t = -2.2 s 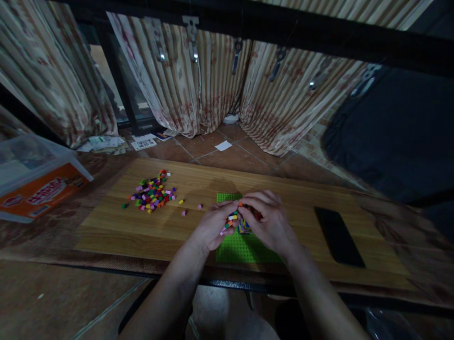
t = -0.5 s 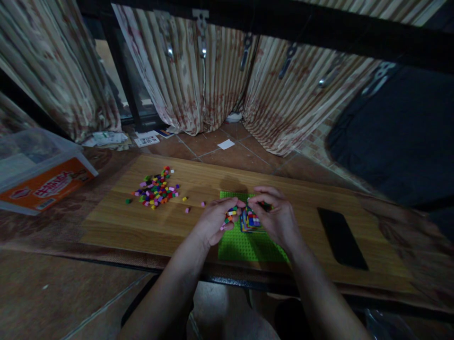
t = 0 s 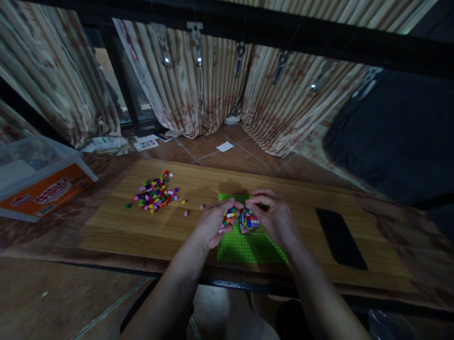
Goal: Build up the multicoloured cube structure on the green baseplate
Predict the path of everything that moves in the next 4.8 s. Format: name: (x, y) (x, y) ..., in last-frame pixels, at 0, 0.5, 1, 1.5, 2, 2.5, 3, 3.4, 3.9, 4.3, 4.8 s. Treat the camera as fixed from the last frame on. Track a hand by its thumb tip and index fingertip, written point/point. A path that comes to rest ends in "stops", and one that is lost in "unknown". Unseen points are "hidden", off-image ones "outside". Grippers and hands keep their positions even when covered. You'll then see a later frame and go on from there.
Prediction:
handful of small multicoloured bricks: (228, 219) (231, 222) (232, 223) (239, 226) (234, 217) (231, 213) (232, 214) (231, 214) (231, 214) (236, 218) (237, 220)
small blue brick: hidden (235, 209) (244, 207) (246, 210) hidden hidden hidden hidden hidden hidden hidden
left hand: (238, 201)/(242, 208) (240, 198)/(239, 209) (243, 201)/(243, 212) (250, 206)/(246, 217) (244, 202)/(241, 208) (239, 200)/(238, 205) (241, 201)/(239, 206) (241, 202)/(238, 207) (241, 199)/(239, 207) (246, 204)/(244, 211) (248, 206)/(244, 211)
right hand: (248, 204)/(246, 204) (243, 212)/(236, 208) (250, 209)/(243, 208) (249, 214)/(244, 215) (288, 195)/(286, 189) (281, 206)/(277, 207) (271, 210)/(271, 210) (271, 207)/(274, 205) (270, 208)/(271, 207) stops

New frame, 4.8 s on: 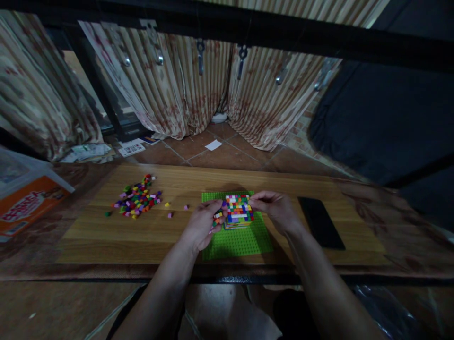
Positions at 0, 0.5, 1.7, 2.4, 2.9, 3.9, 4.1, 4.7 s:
small purple brick: (224, 205) (220, 204) (225, 203) (265, 187) (260, 193) (251, 204) (251, 204) hidden
right hand: (248, 202)/(251, 202) (249, 192)/(246, 192) (227, 207)/(223, 203) (263, 192)/(260, 186) (261, 199)/(262, 191) (250, 204)/(252, 201) stops

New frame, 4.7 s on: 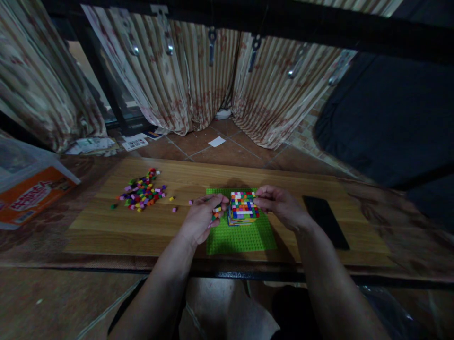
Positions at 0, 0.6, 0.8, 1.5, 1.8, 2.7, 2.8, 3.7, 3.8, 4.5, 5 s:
left hand: (225, 198)/(227, 202) (227, 195)/(230, 202) (224, 190)/(231, 202) (221, 186)/(226, 207) (226, 189)/(233, 206) (220, 187)/(227, 203) (220, 187)/(227, 203) (221, 188)/(230, 202) (221, 188)/(227, 202) (221, 189)/(220, 203) (218, 195)/(222, 201)
right hand: (253, 201)/(257, 198) (268, 188)/(271, 195) (255, 191)/(257, 195) (223, 206)/(216, 208) (238, 195)/(235, 197) (250, 198)/(252, 198) (249, 198)/(253, 197) (238, 206)/(234, 204) (228, 212)/(221, 210) (215, 222)/(209, 219) (210, 225)/(207, 222)

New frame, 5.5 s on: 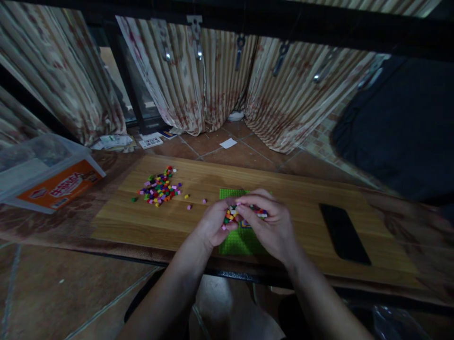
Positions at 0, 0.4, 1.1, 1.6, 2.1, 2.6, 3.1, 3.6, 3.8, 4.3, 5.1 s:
handful of small multicoloured bricks: (231, 216) (236, 215) (240, 215) (234, 211) (234, 212) (233, 212) (234, 214) (236, 217) (235, 216) (236, 217) (239, 219)
small grey brick: (233, 207) (246, 196) (249, 199) (266, 201) (262, 202) (262, 202) hidden hidden hidden hidden hidden
left hand: (240, 204)/(240, 207) (249, 197)/(246, 203) (253, 198)/(247, 207) (245, 194)/(240, 201) (242, 195)/(240, 201) (242, 196)/(240, 202) (243, 198)/(241, 203) (248, 199)/(245, 206) (246, 198)/(244, 205) (249, 199)/(244, 206) (254, 201)/(250, 208)
right hand: (238, 209)/(234, 206) (250, 198)/(246, 195) (250, 198)/(246, 203) (268, 200)/(265, 200) (266, 201)/(261, 203) (265, 201)/(261, 205) (266, 200)/(266, 197) (269, 194)/(267, 193) (265, 199)/(265, 196) (262, 200)/(265, 198) (257, 203)/(253, 197)

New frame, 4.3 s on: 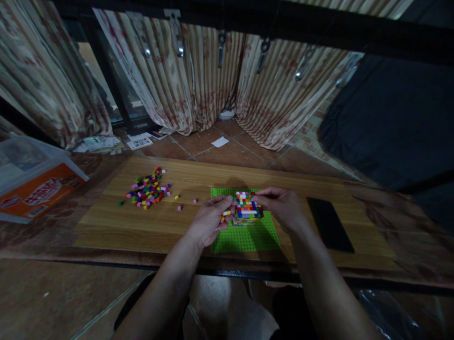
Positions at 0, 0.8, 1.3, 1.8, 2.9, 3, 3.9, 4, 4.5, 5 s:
small green brick: (234, 199) (240, 199) (239, 199) (241, 202) (250, 200) (250, 201) hidden hidden hidden hidden
right hand: (251, 197)/(254, 196) (246, 200)/(242, 194) (238, 203)/(237, 202) (240, 205)/(238, 204) (252, 200)/(250, 201) (252, 200)/(249, 202) (250, 198)/(253, 198) (251, 198)/(253, 198) (255, 192)/(258, 193) (238, 203)/(234, 203)

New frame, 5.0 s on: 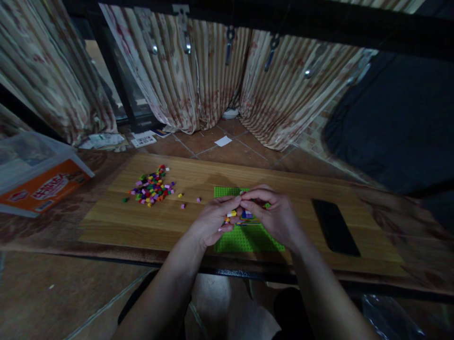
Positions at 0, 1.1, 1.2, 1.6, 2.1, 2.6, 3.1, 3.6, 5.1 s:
handful of small multicoloured bricks: (231, 217) (225, 212) (224, 212) (225, 211) (228, 210) (225, 218) (229, 213) (227, 215) (222, 211)
left hand: (246, 200)/(242, 207) (236, 196)/(239, 202) (236, 195)/(239, 202) (233, 195)/(240, 202) (228, 186)/(241, 201) (236, 188)/(237, 203) (241, 193)/(241, 205) (242, 199)/(238, 205) (235, 196)/(231, 201)
right hand: (242, 202)/(239, 202) (253, 198)/(250, 201) (253, 198)/(250, 201) (253, 198)/(250, 203) (249, 199)/(244, 198) (231, 213)/(226, 214) (242, 199)/(238, 205) (243, 203)/(241, 201) (249, 201)/(247, 202)

